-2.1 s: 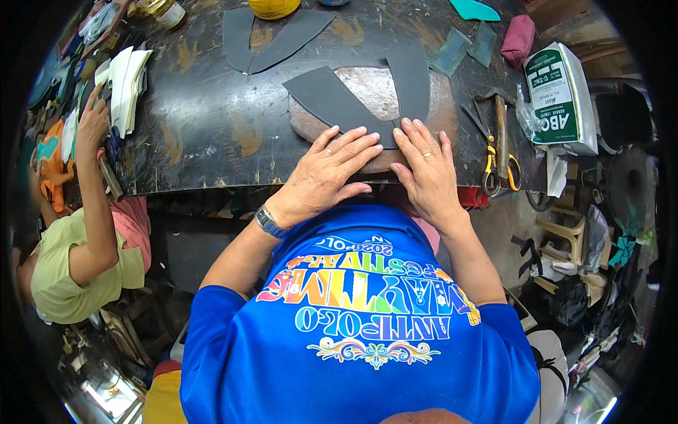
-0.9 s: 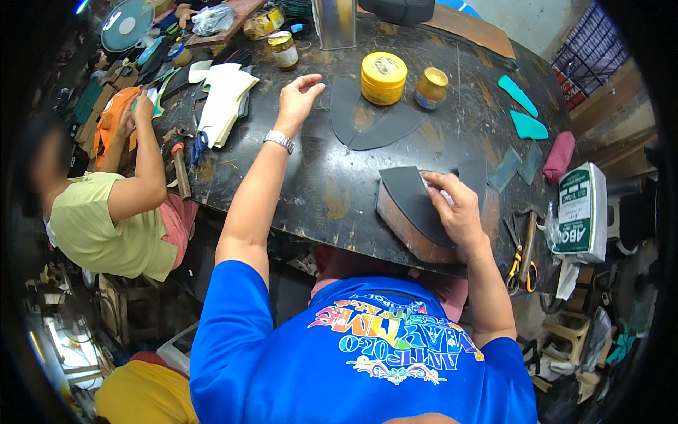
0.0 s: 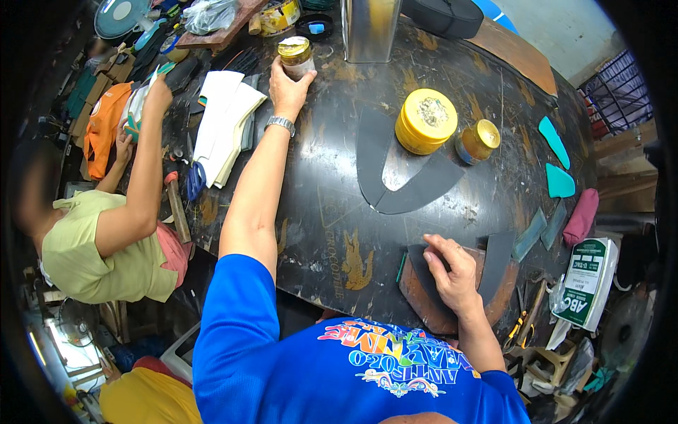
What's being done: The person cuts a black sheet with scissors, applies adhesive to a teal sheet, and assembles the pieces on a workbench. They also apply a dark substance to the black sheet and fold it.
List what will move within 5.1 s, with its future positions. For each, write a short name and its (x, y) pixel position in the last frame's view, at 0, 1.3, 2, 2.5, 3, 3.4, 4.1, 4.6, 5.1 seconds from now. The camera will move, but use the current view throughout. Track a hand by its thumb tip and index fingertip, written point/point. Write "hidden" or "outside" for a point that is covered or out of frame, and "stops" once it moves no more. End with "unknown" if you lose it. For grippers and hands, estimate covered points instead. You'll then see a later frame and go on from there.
black V-shaped leather piece: (428, 281) (428, 281) (428, 281) (428, 281) (428, 281) (447, 294) (440, 323) (444, 325) (447, 324)
round black dish: (316, 28) (316, 28) (318, 22) (338, 41) (362, 104) (478, 201) (511, 216) stops
blue sponge applicator: (317, 28) hidden hidden hidden (353, 105) (471, 202) (504, 224) (495, 217) (529, 231)
small glass jar with white label: (297, 58) (275, 59) stops
left hand: (313, 73)/(279, 56) (339, 33)/(332, 21) (319, 29)/(317, 26) (332, 45)/(328, 42) (341, 120)/(342, 115) (447, 213)/(451, 211) (470, 228)/(485, 218) (404, 286)/(392, 241) (416, 274)/(415, 250)
right hand: (429, 255)/(428, 238) (432, 244)/(432, 224) (428, 247)/(428, 229) (429, 243)/(430, 227) (451, 243)/(455, 227) (479, 272)/(501, 253) (506, 281)/(519, 266) (486, 222)/(500, 200) (525, 231)/(531, 220)

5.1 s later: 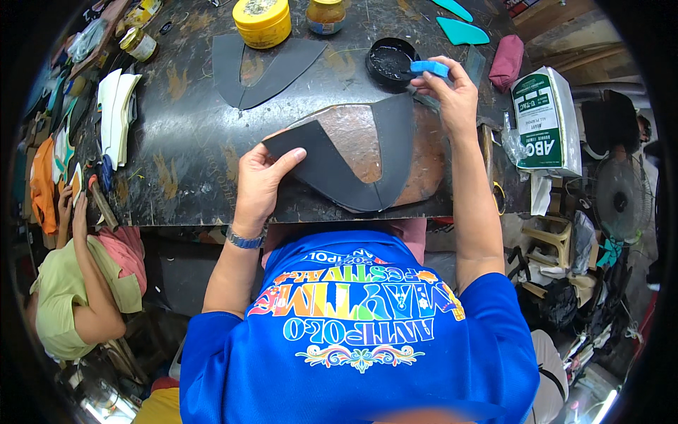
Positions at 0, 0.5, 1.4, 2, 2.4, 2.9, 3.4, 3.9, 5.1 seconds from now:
black V-shaped leather piece: (366, 196) (353, 189) (352, 174) (352, 165) (351, 157) (345, 152) (349, 165) (354, 165) (340, 165)
blue sponge applicator: (428, 69) (421, 66) (420, 61) (405, 55) (417, 71) (424, 69) (422, 67) (422, 71) (396, 80)
left hand: (301, 152)/(294, 131) (304, 141)/(306, 125) (362, 81)/(369, 87) (369, 77)/(373, 85) (362, 69)/(368, 73) (350, 83)/(331, 60) (336, 151)/(330, 108) (344, 146)/(333, 101) (335, 137)/(337, 100)
right hand: (425, 72)/(427, 60) (424, 69)/(425, 60) (424, 61)/(425, 50) (409, 56)/(406, 45) (421, 72)/(417, 61) (429, 73)/(430, 58) (425, 76)/(426, 61) (424, 81)/(428, 59) (403, 88)/(403, 74)

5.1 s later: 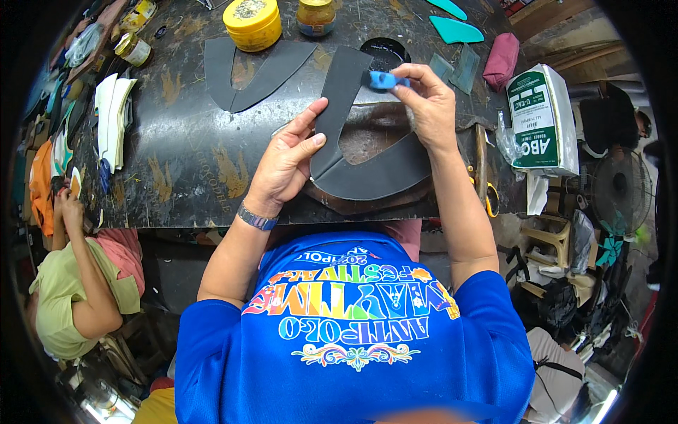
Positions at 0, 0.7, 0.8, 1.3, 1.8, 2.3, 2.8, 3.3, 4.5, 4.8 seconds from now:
black V-shaped leather piece: (328, 167) (330, 158) (331, 157) (329, 153) (325, 138) (323, 135) (327, 138) (327, 139) (319, 136) (318, 138)
blue sponge applicator: (385, 81) (375, 93) (368, 99) (381, 96) (442, 69) (364, 110) (347, 123) (350, 128) (359, 142) (358, 147)
left hand: (324, 140)/(326, 102) (323, 130)/(323, 97) (324, 129)/(324, 98) (316, 130)/(313, 107) (318, 145)/(311, 102) (314, 133)/(314, 101) (319, 136)/(318, 103) (317, 138)/(315, 103) (309, 137)/(307, 103) (309, 138)/(308, 103)
right hand: (393, 88)/(392, 74) (384, 107)/(385, 91) (377, 110)/(379, 96) (384, 109)/(387, 96) (440, 81)/(449, 65) (364, 131)/(369, 113) (358, 142)/(353, 126) (367, 146)/(355, 133) (370, 147)/(358, 138) (371, 148)/(356, 139)

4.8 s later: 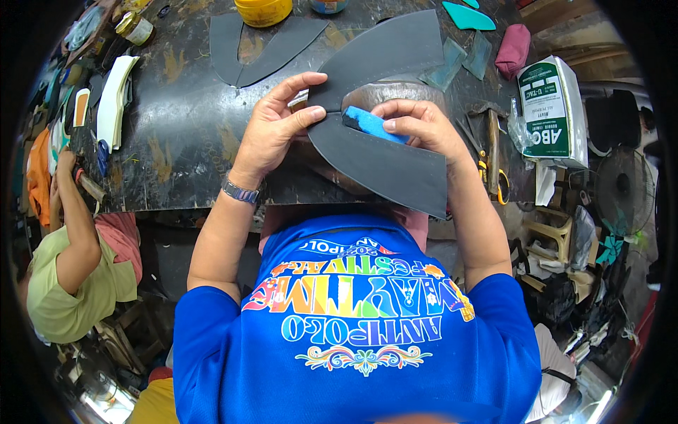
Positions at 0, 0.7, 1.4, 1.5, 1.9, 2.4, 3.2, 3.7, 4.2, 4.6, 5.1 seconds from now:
black V-shaped leather piece: (331, 112) (332, 115) (331, 115) (333, 115) (334, 116) (324, 112) (276, 114) (271, 113) (255, 109) (126, 81) outside
blue sponge applicator: (372, 124) (376, 120) (375, 123) (372, 124) (390, 135) (433, 152) (424, 134) (417, 137) (422, 153) (428, 119) (417, 112)
left hand: (322, 112)/(321, 77) (323, 113)/(325, 76) (322, 113)/(324, 77) (325, 113)/(326, 77) (326, 113)/(328, 78) (315, 109)/(316, 74) (266, 115)/(252, 81) (261, 114)/(246, 82) (245, 110)/(227, 83) (109, 84)/(86, 65) unknown
right hand: (386, 126)/(370, 116) (389, 122)/(374, 114) (386, 125)/(372, 117) (385, 125)/(373, 118) (406, 136)/(390, 129) (447, 152)/(433, 144) (434, 140)/(427, 126) (427, 145)/(420, 130) (433, 162)/(427, 146) (439, 129)/(437, 110) (422, 124)/(438, 100)

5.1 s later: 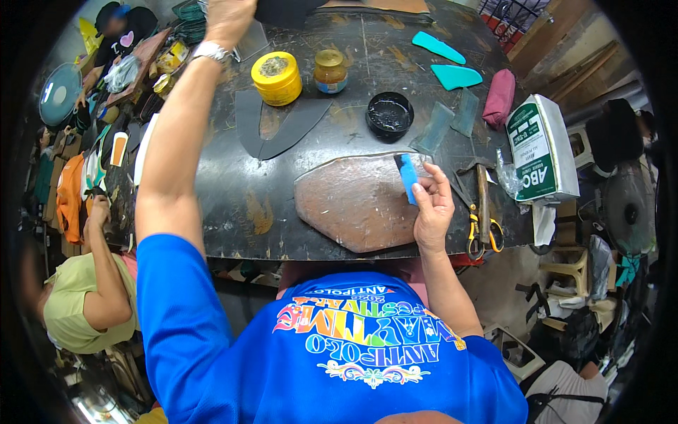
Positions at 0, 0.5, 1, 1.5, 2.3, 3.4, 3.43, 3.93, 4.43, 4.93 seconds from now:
black V-shaped leather piece: (281, 11) (314, 6) hidden hidden hidden hidden hidden hidden hidden hidden
black V-shaped leather piece: (263, 148) (263, 148) (263, 148) (263, 148) (258, 150) (300, 209) stops
blue sponge applicator: (408, 177) (405, 181) (398, 167) (397, 158) (394, 160) (409, 149) (409, 148) (389, 140) (384, 138) (388, 170)
left hand: outside (306, 16)/outside (232, 168)/(229, 159) (229, 144)/(224, 134) (252, 112)/(233, 108) (345, 149)/(349, 146) (345, 147)/(350, 143) (346, 146)/(354, 146) (347, 146)/(354, 146) (336, 137)/(344, 136)
right hand: (413, 188)/(426, 164) (411, 191)/(421, 166) (407, 174)/(414, 152) (403, 166)/(414, 142) (400, 164)/(410, 141) (414, 156)/(428, 136) (414, 156)/(427, 136) (397, 149)/(400, 132) (393, 146)/(393, 129) (398, 179)/(398, 160)

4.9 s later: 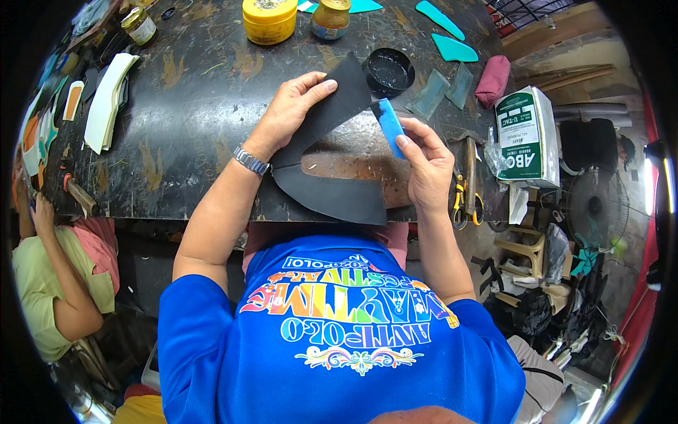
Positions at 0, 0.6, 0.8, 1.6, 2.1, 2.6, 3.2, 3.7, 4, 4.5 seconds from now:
black V-shaped leather piece: (287, 166) (291, 165) (289, 165) (276, 138) (310, 121) (320, 125) (323, 133) (324, 135) (324, 134) (329, 135)
blue sponge applicator: (390, 127) (402, 122) (389, 123) (447, 110) (394, 109) (358, 115) (380, 108) (457, 86) (401, 118) (353, 133)
left hand: (332, 84)/(339, 85) (320, 81)/(320, 68) (311, 93)/(308, 72) (269, 116)/(275, 106) (303, 93)/(313, 95) (316, 102)/(327, 102) (320, 110)/(333, 110) (324, 115)/(336, 113) (322, 110)/(338, 109) (327, 104)/(343, 103)
right hand: (400, 138)/(401, 119) (388, 137)/(396, 111) (377, 140)/(388, 113) (431, 123)/(447, 99) (384, 142)/(399, 120) (371, 135)/(379, 121) (397, 118)/(398, 106) (450, 97)/(464, 89) (399, 138)/(411, 122) (359, 162)/(360, 140)

